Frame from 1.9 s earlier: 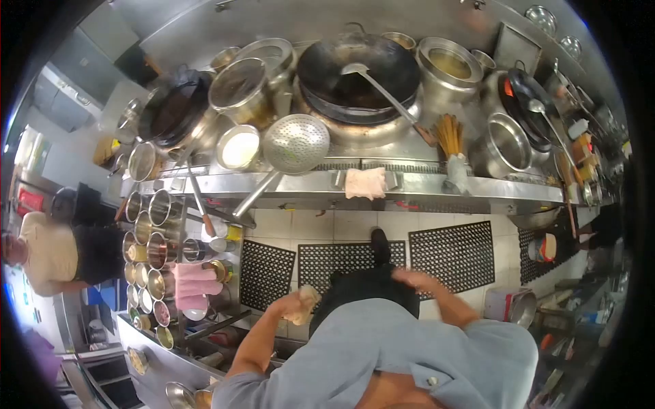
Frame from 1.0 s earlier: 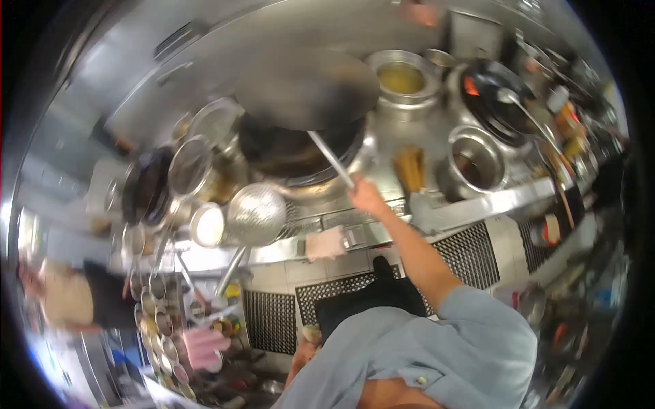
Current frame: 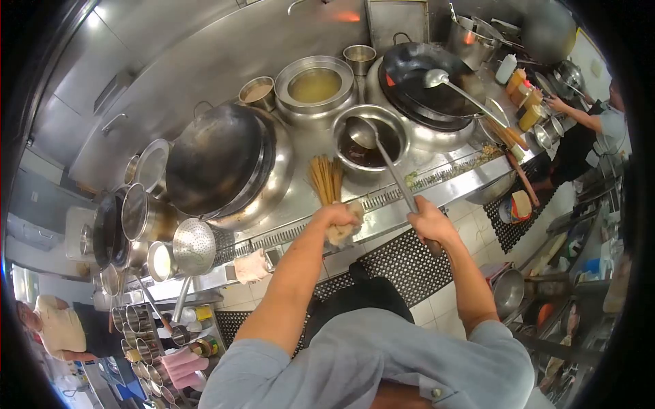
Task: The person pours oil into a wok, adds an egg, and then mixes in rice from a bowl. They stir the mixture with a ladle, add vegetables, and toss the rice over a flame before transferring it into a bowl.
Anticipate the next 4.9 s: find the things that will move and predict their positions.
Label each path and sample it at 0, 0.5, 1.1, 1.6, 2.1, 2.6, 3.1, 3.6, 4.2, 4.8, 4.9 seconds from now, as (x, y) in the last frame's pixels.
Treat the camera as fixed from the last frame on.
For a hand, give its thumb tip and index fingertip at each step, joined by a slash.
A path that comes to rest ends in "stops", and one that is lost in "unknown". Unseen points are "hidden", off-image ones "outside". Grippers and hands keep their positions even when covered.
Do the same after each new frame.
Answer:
long steel ladle with wooden handle: (391, 169) (385, 149) (381, 159) (375, 162) (350, 149) (242, 178) (211, 152) (230, 147) (372, 157) (361, 172) (356, 164)
crumpled beige cloth: (346, 225) (328, 230) (289, 344) (290, 355) (290, 357) (290, 369) (289, 373) (292, 370) (199, 350) (196, 308) (207, 300)
left hand: (360, 224)/(350, 217) (342, 231)/(335, 228) (299, 351)/(290, 341) (294, 360)/(291, 353) (297, 360)/(294, 353) (300, 365)/(296, 360) (297, 371)/(294, 366) (297, 369)/(296, 367) (196, 348)/(195, 343) (188, 304)/(194, 296) (204, 299)/(206, 291)
right hand: (412, 216)/(414, 211) (406, 164)/(411, 170) (411, 193)/(403, 193) (396, 199)/(391, 195) (373, 182)/(364, 181) (254, 195)/(246, 200) (209, 178)/(211, 179) (233, 175)/(232, 174) (380, 208)/(380, 192) (359, 216)/(359, 203) (351, 202)/(348, 193)

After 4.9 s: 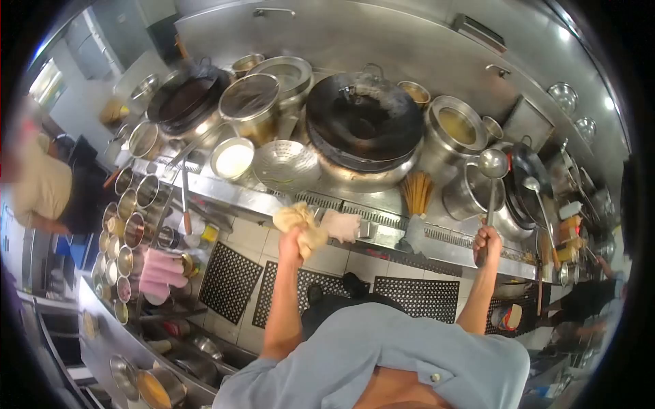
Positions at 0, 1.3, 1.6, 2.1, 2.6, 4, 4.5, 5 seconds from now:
long steel ladle with wooden handle: (490, 204) (382, 133) (398, 155) (375, 168) stops
crumpled beige cloth: (301, 227) (247, 282) (289, 332) (333, 358) (361, 393) (377, 393) (372, 393) (364, 389)
left hand: (301, 225)/(304, 218) (247, 283)/(249, 272) (293, 333)/(297, 326) (344, 356)/(341, 353) (364, 383)/(361, 382) (372, 387)/(375, 385) (365, 388)/(370, 389) (360, 382)/(351, 383)
right hand: (486, 226)/(484, 219) (396, 151)/(394, 152) (410, 190)/(411, 175) (370, 268)/(373, 256) (372, 266)/(374, 264) (369, 281)/(374, 277) (362, 288)/(368, 285) (359, 289)/(367, 285)

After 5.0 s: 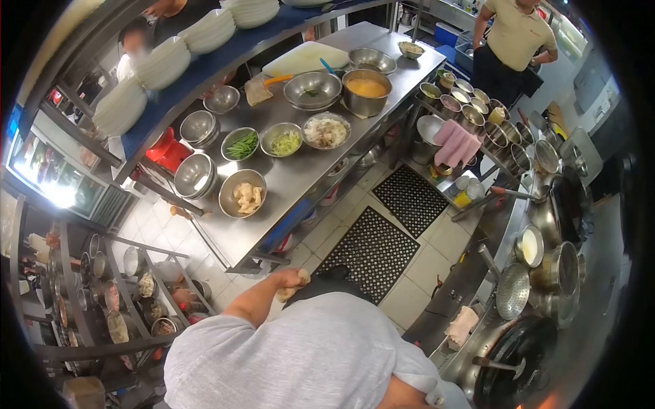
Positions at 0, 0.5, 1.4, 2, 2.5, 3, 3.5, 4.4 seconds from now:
long steel ladle with wooden handle: (499, 366) (499, 366) (496, 365) (487, 379) (487, 393) (497, 390) (507, 369) (492, 402)
crumpled beige cloth: (294, 284) (239, 247) (226, 229) stops
left hand: (306, 286)/(304, 276) (239, 241)/(232, 234) (342, 207)/(342, 212) (380, 254)/(379, 253) (426, 284)/(419, 280) (420, 285)/(416, 283) (396, 247)/(392, 246) (409, 271)/(404, 272)
right hand: (396, 324)/(392, 331) (401, 317)/(399, 326) (490, 377)/(491, 353) (462, 375)/(461, 378) (470, 377)/(469, 378) (479, 383)/(478, 386) (494, 384)/(498, 377) (468, 398)/(473, 397)

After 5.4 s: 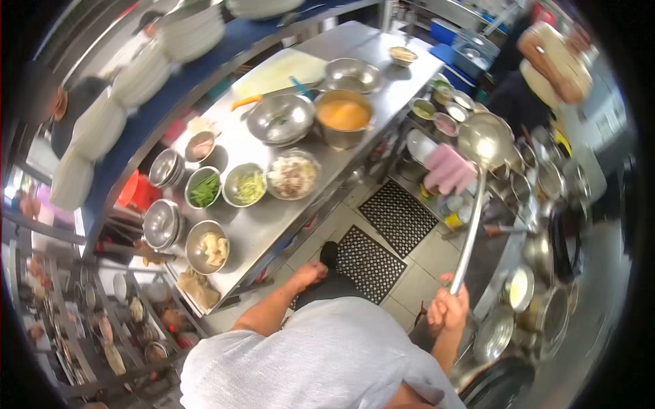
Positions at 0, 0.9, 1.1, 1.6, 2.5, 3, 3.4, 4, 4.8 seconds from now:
long steel ladle with wooden handle: (475, 217) (377, 134) (382, 133) (386, 135) (376, 139) (389, 157) (374, 244) (474, 407) outside
steel bowl of rice and meat: (293, 175) (302, 179) (306, 177) (315, 164) (310, 179) (311, 166) (347, 192) (469, 326) (466, 372)
left hand: (325, 268)/(326, 273) (297, 195)/(293, 187) (302, 193)/(300, 185) (306, 177)/(306, 174) (303, 194)/(307, 192) (310, 179)/(311, 173) (332, 199)/(339, 195) (449, 336)/(458, 328) (456, 368)/(460, 366)
right hand: (444, 292)/(445, 276) (416, 155)/(398, 148) (420, 158)/(403, 150) (420, 161)/(400, 155) (405, 157)/(390, 151) (413, 197)/(402, 190) (378, 300)/(368, 284) outside outside

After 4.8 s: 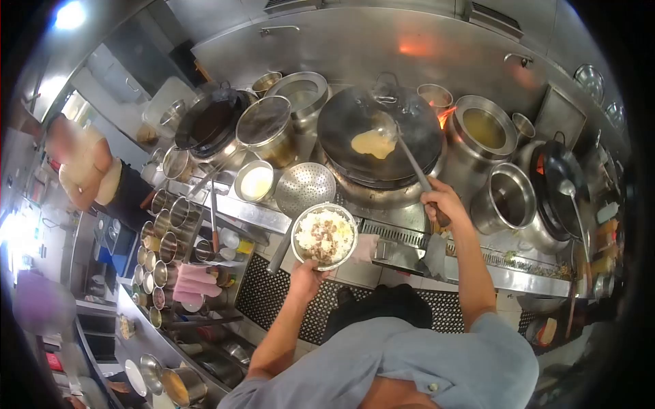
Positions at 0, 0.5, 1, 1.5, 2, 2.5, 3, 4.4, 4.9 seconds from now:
long steel ladle with wooden handle: (412, 164) (401, 165) (403, 163) (403, 163) (403, 163) (403, 163) (418, 204) (456, 214) (457, 232)
crumpled beige cloth: outside outside outside outside outside (302, 276) (361, 179) stops
steel bowl of rice and meat: (324, 236) (280, 313) outside outside stops
left hand: (316, 261)/(319, 250) (294, 332)/(286, 322) outside outside outside (276, 271)/(302, 254) (362, 163)/(366, 167) (353, 171)/(355, 172) (357, 171)/(358, 171)
right hand: (425, 197)/(420, 178) (408, 204)/(409, 181) (318, 278)/(303, 265) (324, 400)/(314, 398) (325, 401)/(320, 399) (394, 199)/(399, 169) (413, 255)/(424, 240) (432, 260)/(452, 242) (426, 271)/(431, 270)

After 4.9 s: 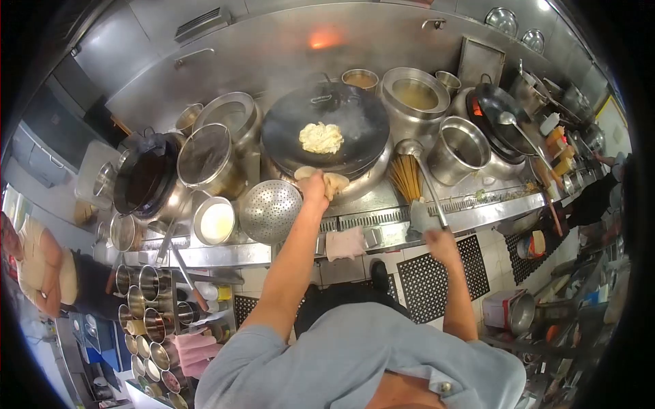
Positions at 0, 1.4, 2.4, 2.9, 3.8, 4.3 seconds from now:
crumpled beige cloth: (325, 182) (452, 378) (484, 330) (463, 392) (437, 374) (339, 318)
steel bowl of rice and meat: outside outside outside outside (411, 377) (307, 279)
large black wok: (325, 128) hidden hidden hidden (321, 157) (321, 157)
left hand: (321, 172)/(320, 172) (445, 387)/(438, 381) (477, 341)/(474, 343) outside/(448, 406) (425, 381)/(411, 385) (317, 311)/(305, 307)
right hand: (423, 240)/(426, 237) (380, 328)/(376, 328) outside (412, 401)/(405, 405) (402, 335)/(408, 335) (421, 226)/(414, 211)

